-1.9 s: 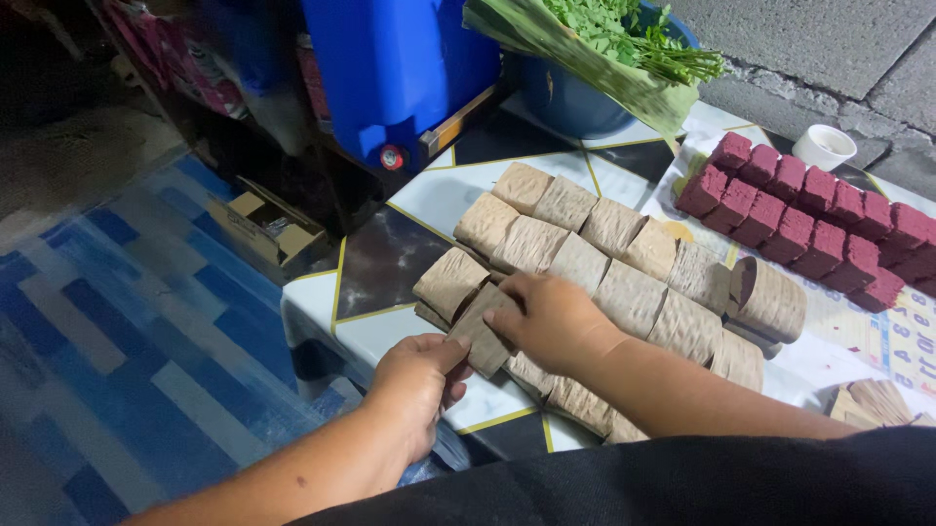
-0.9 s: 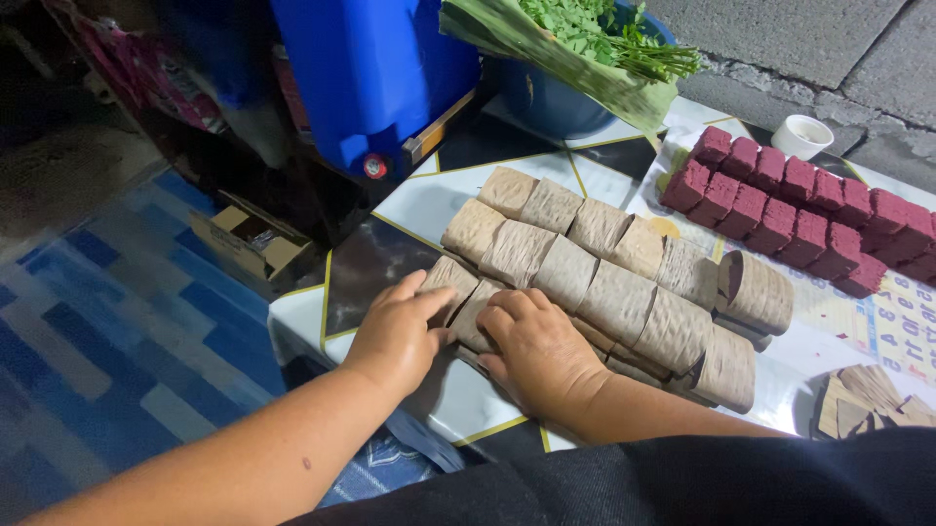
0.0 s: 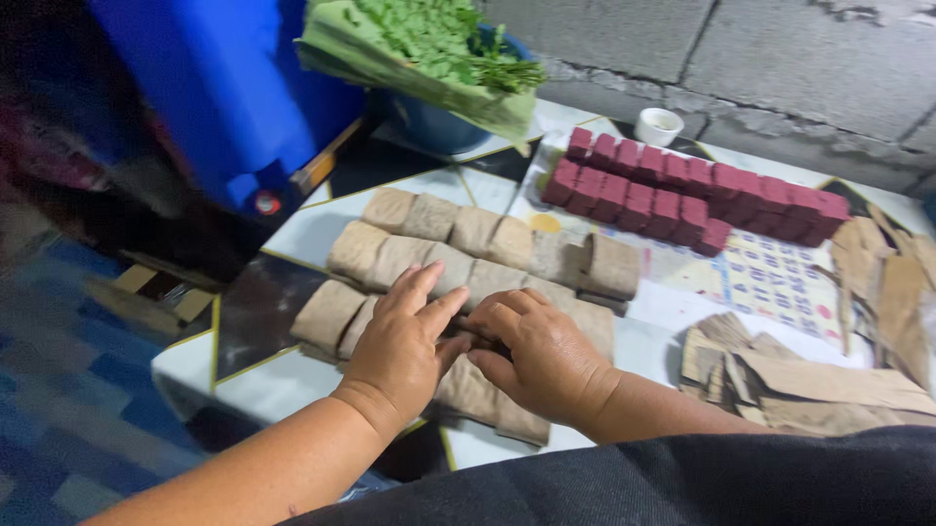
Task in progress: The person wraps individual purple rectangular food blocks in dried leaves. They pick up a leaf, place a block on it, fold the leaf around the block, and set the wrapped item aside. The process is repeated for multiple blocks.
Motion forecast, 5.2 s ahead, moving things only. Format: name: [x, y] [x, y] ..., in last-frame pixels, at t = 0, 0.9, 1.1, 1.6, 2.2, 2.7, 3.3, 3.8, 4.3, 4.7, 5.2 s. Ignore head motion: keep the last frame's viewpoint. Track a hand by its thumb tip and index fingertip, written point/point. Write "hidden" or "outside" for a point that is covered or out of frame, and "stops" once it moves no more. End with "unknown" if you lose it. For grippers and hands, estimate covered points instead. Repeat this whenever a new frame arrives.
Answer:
pale dried leaf strip: hidden hidden [734, 369] [723, 301] [675, 338] [679, 345] [686, 328] [696, 306] [659, 261] [620, 248] [599, 307]
purple food block: [712, 237] [712, 237] [712, 237] [712, 237] [712, 237] [705, 234] [730, 229] [726, 286] [684, 273] [635, 251] [615, 283]
left hand: [461, 346]/[465, 293] [657, 351]/[658, 313] [682, 344]/[674, 315] [679, 263]/[728, 317] [690, 337]/[697, 330] [696, 353]/[700, 333] [695, 325]/[701, 314] [677, 236]/[725, 267] [627, 200]/[688, 248] [660, 270]/[646, 243] [616, 309]/[618, 281]
right hand: [476, 360]/[475, 324] [755, 395]/[759, 382] [760, 378]/[745, 369] [779, 356]/[766, 326] [721, 273]/[739, 223] [693, 260]/[719, 216] [723, 250]/[750, 205] [722, 343]/[736, 226] [700, 357]/[711, 333] [645, 294]/[680, 231] [645, 250]/[643, 239]

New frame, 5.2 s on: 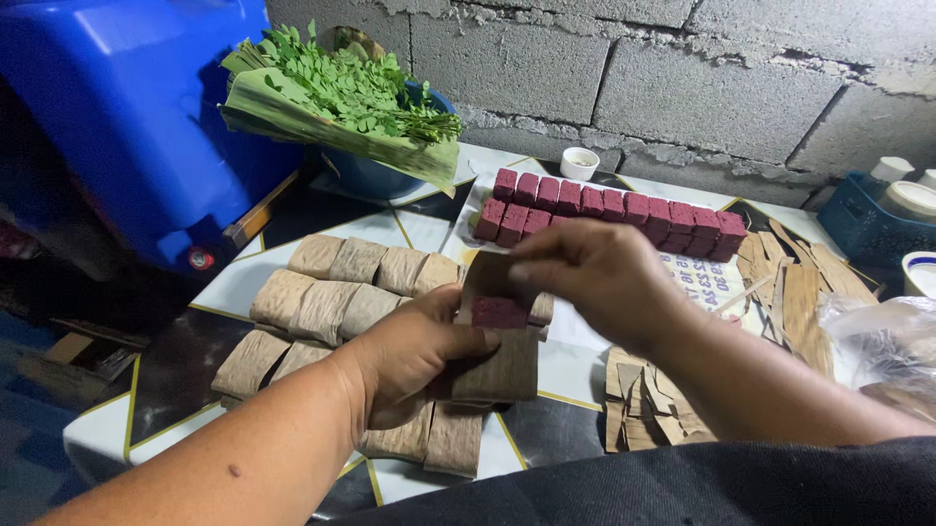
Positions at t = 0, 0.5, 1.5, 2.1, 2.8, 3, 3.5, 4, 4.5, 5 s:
pale dried leaf strip: [494, 336] [473, 333] [364, 350] [341, 406] [341, 410] [336, 403] [354, 383] stops
long dried leaf strip: hidden hidden hidden hidden hidden hidden hidden hidden [673, 374] [621, 263]
left hand: [496, 337]/[506, 310] [454, 308]/[474, 291] [349, 356]/[354, 352] [343, 404]/[340, 413] [323, 424]/[309, 443] [318, 425]/[304, 436] [363, 390]/[338, 402] [502, 379]/[480, 383] [531, 395]/[516, 397] [517, 288]/[566, 339]
right hand: [524, 279]/[528, 269] [478, 398]/[464, 307] [412, 337]/[420, 314] [356, 439]/[332, 410] [353, 466]/[350, 426] [353, 453]/[350, 416] [387, 409]/[387, 378] [596, 351]/[596, 341] [670, 381]/[663, 362] [636, 263]/[636, 251]

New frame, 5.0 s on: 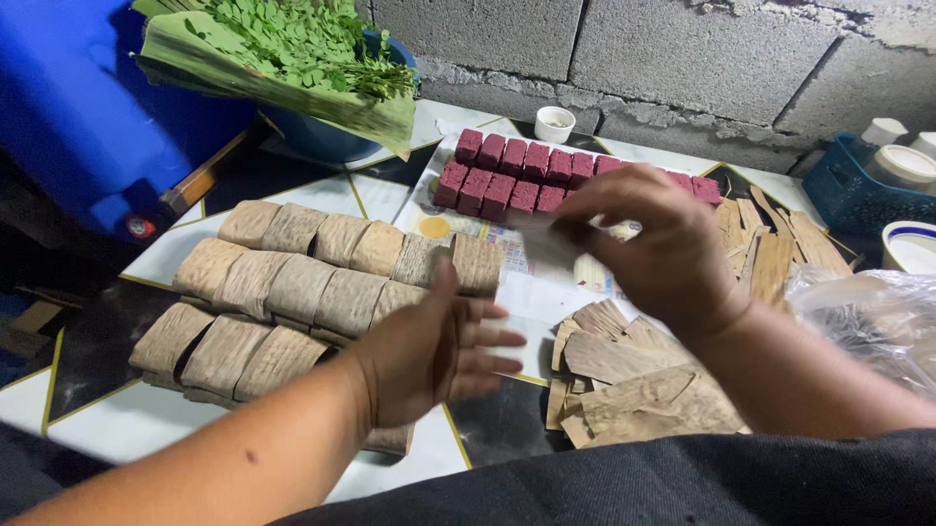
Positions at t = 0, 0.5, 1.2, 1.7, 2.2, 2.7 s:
long dried leaf strip: [548, 238] [467, 269] [499, 306] [502, 301] [498, 302] [489, 304]
left hand: [441, 265]/[500, 318] [457, 270]/[469, 250] [486, 311]/[505, 295] [488, 317]/[511, 296] [483, 316]/[504, 299] [474, 318]/[494, 295]
right hand: [564, 238]/[563, 225] [545, 287]/[517, 260] [578, 238]/[594, 195] [571, 234]/[589, 184] [568, 236]/[591, 187] [577, 236]/[596, 198]

